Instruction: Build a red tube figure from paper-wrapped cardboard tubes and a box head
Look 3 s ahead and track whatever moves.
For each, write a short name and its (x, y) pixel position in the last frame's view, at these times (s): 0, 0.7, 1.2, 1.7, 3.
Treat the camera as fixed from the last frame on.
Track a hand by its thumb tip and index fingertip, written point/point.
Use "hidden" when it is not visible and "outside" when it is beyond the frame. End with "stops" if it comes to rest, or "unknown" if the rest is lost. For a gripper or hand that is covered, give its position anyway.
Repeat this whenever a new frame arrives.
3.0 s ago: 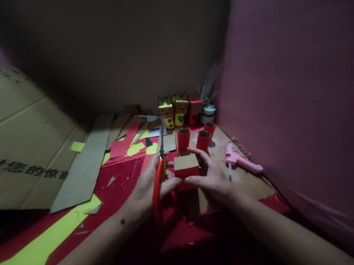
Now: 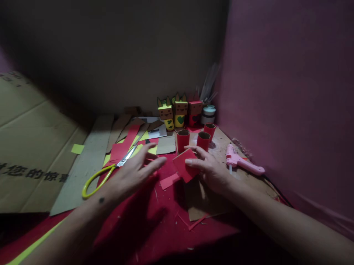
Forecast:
cardboard box head with red top: (186, 165) (189, 171) (182, 172) (183, 169) (184, 170)
left hand: (162, 155)/(158, 149) (191, 164)/(186, 157) (178, 158)/(183, 162) (173, 154)/(183, 160) (177, 160)/(186, 160)
right hand: (185, 162)/(184, 149) (191, 163)/(187, 154) (192, 154)/(183, 154) (182, 179)/(182, 155) (183, 182)/(182, 157)

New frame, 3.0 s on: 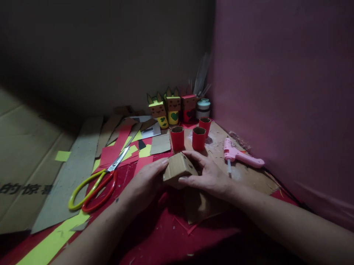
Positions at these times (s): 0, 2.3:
cardboard box head with red top: (180, 170) (188, 173)
right hand: (179, 183)/(176, 156) (200, 189)/(185, 154)

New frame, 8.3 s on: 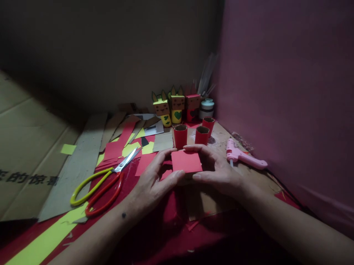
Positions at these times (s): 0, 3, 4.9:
scissors with red and yellow handles: (114, 171) (169, 185) hidden
cardboard box head with red top: (186, 165) (197, 158) (197, 155)
left hand: (184, 166)/(183, 150) (172, 204)/(180, 185) unknown
right hand: (191, 179)/(187, 150) (199, 157)/(198, 144) (200, 152)/(194, 143)

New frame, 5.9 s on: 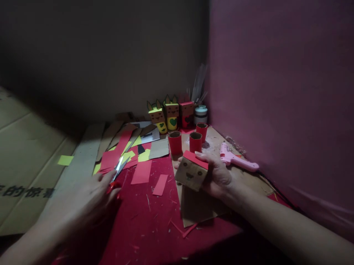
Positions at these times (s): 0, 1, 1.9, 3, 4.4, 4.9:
scissors with red and yellow handles: (134, 184) (108, 183) stops
cardboard box head with red top: (191, 172) (174, 164) (171, 166) (180, 178) (178, 173) (176, 171)
red paper-wrapped cardboard tube: (195, 142) (195, 142) (195, 144) (189, 138) (183, 135) (184, 134)
right hand: (196, 154)/(191, 157) (189, 158)/(193, 141) (192, 149)/(191, 136) (185, 145)/(186, 133) (193, 134)/(191, 132) (185, 146)/(182, 138)

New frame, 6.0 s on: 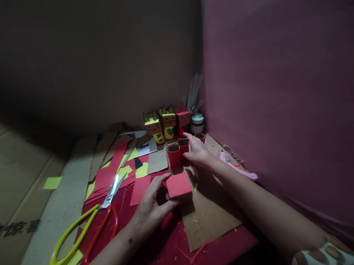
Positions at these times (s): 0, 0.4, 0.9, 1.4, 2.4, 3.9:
cardboard box head with red top: (179, 189) (179, 190) (163, 175) (183, 179) (188, 181) (188, 182)
red paper-wrapped cardboard tube: (184, 146) (189, 147) (194, 178) (197, 198) (199, 203) (198, 202)
left hand: (179, 198)/(172, 176) (179, 197)/(172, 175) (161, 180)/(153, 163) (178, 191)/(170, 161) (191, 195)/(179, 159) (194, 204)/(176, 159)
right hand: (187, 154)/(182, 134) (190, 153)/(187, 136) (193, 186)/(190, 170) (192, 211)/(188, 191) (191, 210)/(186, 192) (190, 211)/(185, 192)

